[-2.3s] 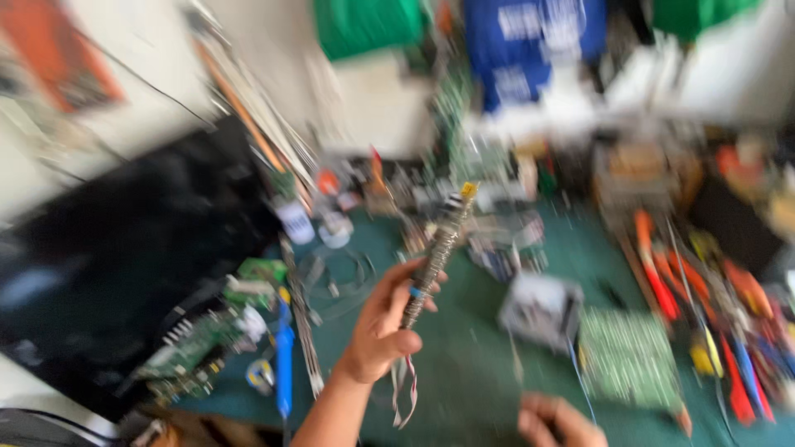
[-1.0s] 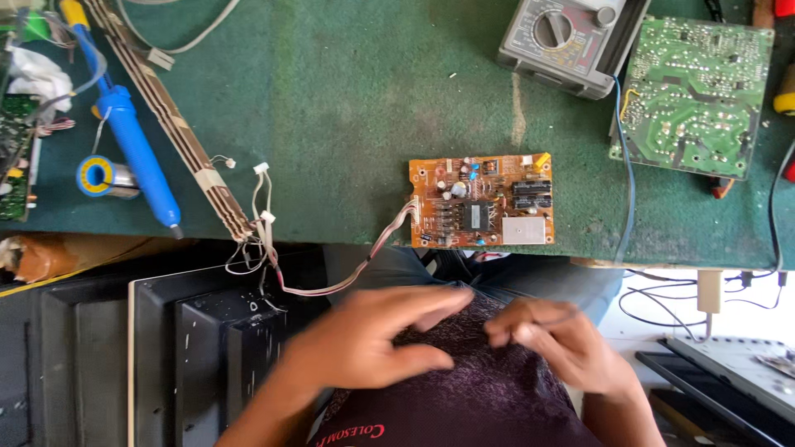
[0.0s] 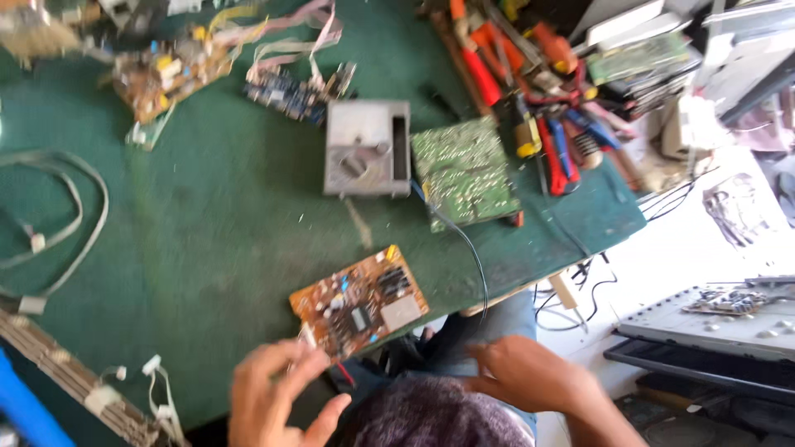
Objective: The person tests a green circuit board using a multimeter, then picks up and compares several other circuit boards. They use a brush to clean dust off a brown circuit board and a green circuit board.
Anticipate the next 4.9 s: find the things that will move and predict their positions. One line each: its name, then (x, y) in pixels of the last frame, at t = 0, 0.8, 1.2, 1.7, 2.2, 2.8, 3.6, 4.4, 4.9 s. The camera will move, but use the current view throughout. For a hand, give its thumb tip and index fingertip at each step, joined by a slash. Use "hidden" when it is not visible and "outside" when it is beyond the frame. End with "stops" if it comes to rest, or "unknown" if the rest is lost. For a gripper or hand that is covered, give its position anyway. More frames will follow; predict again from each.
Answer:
brown circuit board with green underside: (360, 302) (354, 290) (365, 286) (361, 288) (363, 289) (364, 290) (360, 295) (356, 293) (358, 284)
square green circuit board: (463, 173) (463, 173) (463, 173) (463, 173) (463, 173) (463, 173) (488, 174) (535, 103) outside
small yellow brush with red tip: (517, 219) (517, 219) (517, 219) (517, 219) (563, 201) (646, 169) (589, 264) (616, 149) outside
blue-handled pliers: (571, 132) (556, 115) (564, 106) (612, 98) (569, 89) stops
left hand: (344, 396)/(320, 357) (336, 339)/(288, 268) (348, 336)/(306, 272) (341, 337)/(300, 271) (339, 338)/(301, 272) (343, 339)/(304, 278) (343, 346)/(302, 283) (341, 345)/(303, 279) (326, 334)/(304, 275)
right hand: (457, 384)/(483, 371) (532, 131)/(566, 110) (584, 92)/(590, 87) (650, 61)/(629, 76) (520, 229)/(530, 192) (720, 170)/(720, 163) (538, 208)/(546, 188) (625, 55)/(631, 85) outside

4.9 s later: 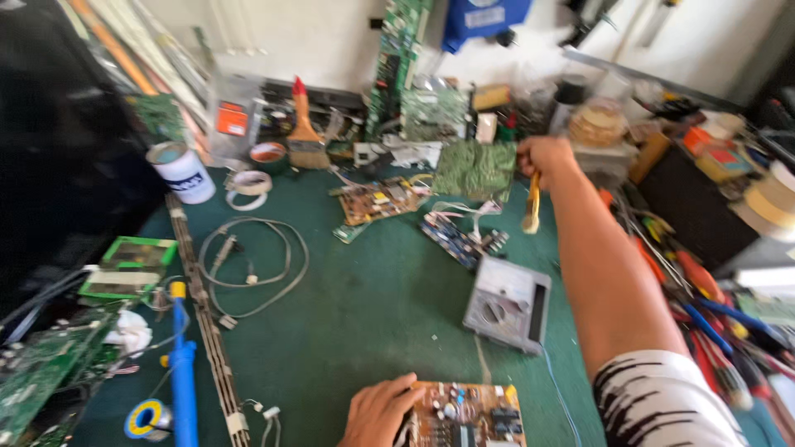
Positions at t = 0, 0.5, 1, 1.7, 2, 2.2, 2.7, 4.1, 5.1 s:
brown circuit board with green underside: (467, 417) (467, 440) (484, 422) (483, 429) (479, 426) (481, 426) (481, 426) stops
square green circuit board: (475, 170) (468, 221) hidden hidden hidden hidden hidden hidden hidden
small yellow brush with red tip: (534, 192) (589, 266) outside outside outside outside outside outside outside
left hand: outside/(418, 386) outside/(422, 402) outside/(443, 391) outside/(440, 397) outside/(439, 397) outside/(439, 398) outside/(438, 397) stops
right hand: (521, 150)/(526, 151) (575, 228)/(563, 213) (702, 445)/(663, 443) (541, 437)/(541, 440) outside outside/(534, 443) outside outside outside

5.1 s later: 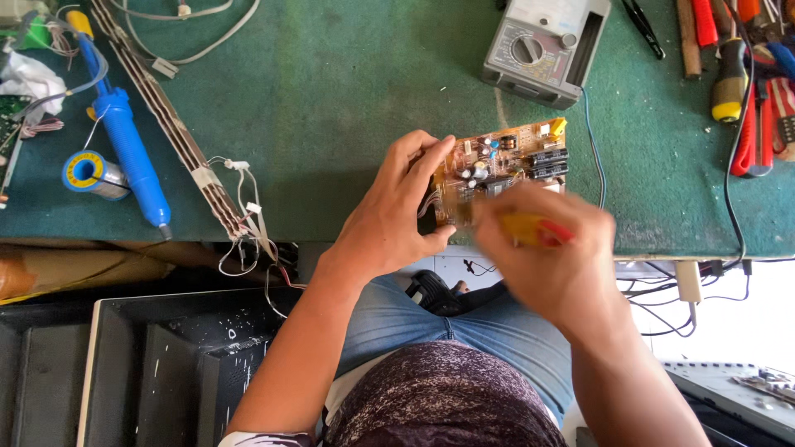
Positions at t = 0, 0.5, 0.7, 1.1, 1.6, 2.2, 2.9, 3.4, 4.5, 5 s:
small yellow brush with red tip: (515, 225) (511, 221) (541, 250) (542, 247) (578, 230) (574, 236) (559, 246) (556, 239) (572, 199) (656, 220)
left hand: (448, 232)/(448, 140) (450, 229)/(451, 142) (449, 227)/(455, 145) (450, 227)/(461, 151) (451, 224)/(459, 146) stops
right hand: (478, 209)/(485, 219) (479, 208)/(487, 220) (509, 244)/(510, 246) (518, 245)/(515, 240) (553, 210)/(556, 219) (546, 231)/(545, 237) (579, 242)/(558, 250) (585, 253)/(571, 268) (549, 192)/(558, 198) (629, 224)/(625, 210)

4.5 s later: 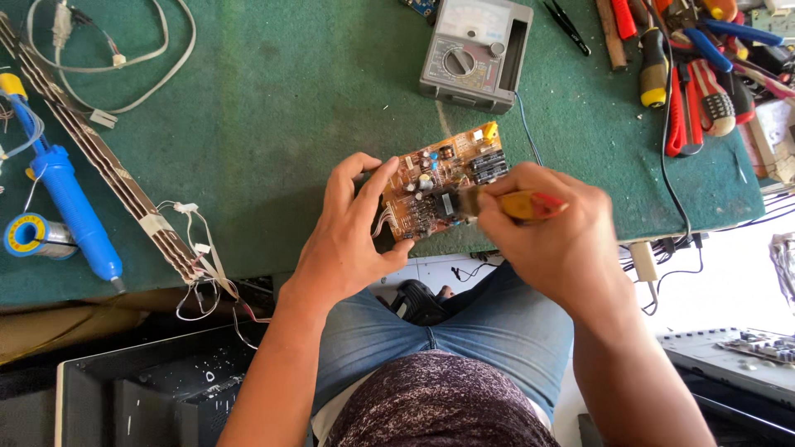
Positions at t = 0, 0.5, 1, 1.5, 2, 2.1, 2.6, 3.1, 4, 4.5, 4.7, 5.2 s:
small yellow brush with red tip: (509, 204) (585, 215) (572, 197) (617, 155) (533, 155) (531, 152) (513, 178) (491, 259) (473, 199) (492, 222) (491, 274) (606, 207)
right hand: (487, 199)/(496, 204) (562, 221)/(557, 208) (558, 196)/(557, 199) (579, 145)/(583, 148) (499, 145)/(505, 147) (501, 142)/(513, 145) (486, 165)/(493, 168) (465, 258)/(473, 265) (441, 186)/(446, 182) (467, 210)/(469, 213) (466, 271)/(471, 268) (577, 186)/(589, 194)

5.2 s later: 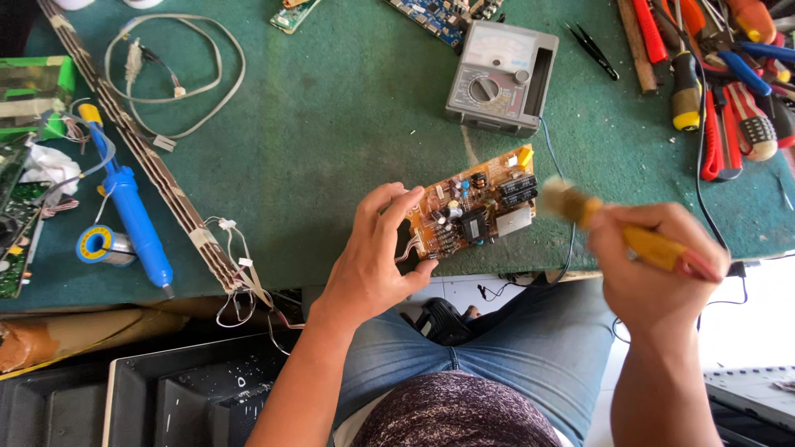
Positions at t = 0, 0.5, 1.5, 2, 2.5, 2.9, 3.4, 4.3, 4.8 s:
small yellow brush with red tip: (631, 233) (572, 193) (637, 219) (623, 196) (637, 194) (577, 246) (511, 279) (508, 285) (658, 276)
left hand: (430, 261)/(415, 194) (433, 257)/(420, 187) (434, 257)/(418, 187) (432, 256)/(420, 189) (430, 258)/(419, 188) (432, 255)/(417, 188) (428, 253)/(417, 188) (431, 258)/(419, 188) (442, 262)/(434, 211)
right hand: (601, 211)/(613, 220) (538, 179)/(540, 177) (597, 221)/(593, 208) (581, 184)/(590, 182) (605, 187)/(608, 185) (547, 230)/(561, 233) (483, 270)/(490, 264) (487, 280)/(486, 272) (631, 252)/(637, 254)

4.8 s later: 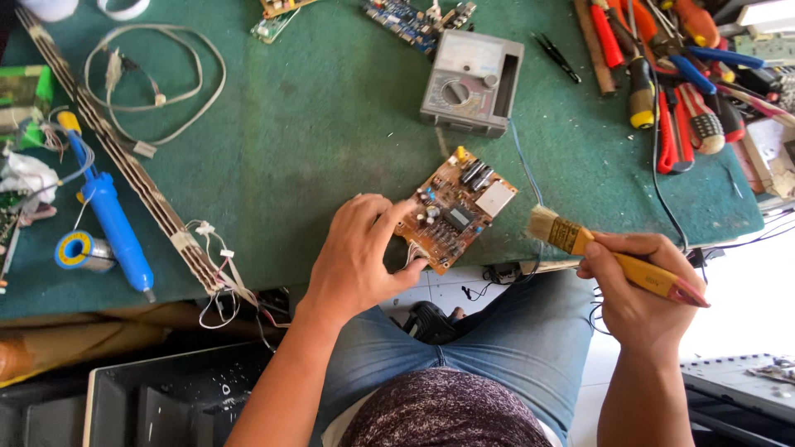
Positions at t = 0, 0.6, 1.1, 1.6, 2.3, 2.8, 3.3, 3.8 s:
brown circuit board with green underside: (455, 210) (448, 169) (406, 167) (405, 170) (404, 169) (402, 174) (405, 173) (439, 184)
small yellow brush with red tip: (619, 260) (618, 251) (475, 200) (441, 225) (416, 284) (406, 263) (576, 140) (576, 140)
left hand: (421, 257)/(411, 208) (399, 223)/(408, 202) (342, 175)/(343, 153) (340, 179)/(341, 159) (339, 179)/(344, 159) (339, 182)/(346, 160) (342, 182)/(348, 162) (397, 232)/(389, 213)
right hand: (595, 240)/(601, 242) (600, 246)/(605, 241) (471, 184)/(473, 178) (437, 218)/(442, 223) (431, 276)/(418, 270) (442, 269)/(419, 269) (597, 174)/(620, 147) (498, 307)/(519, 286)

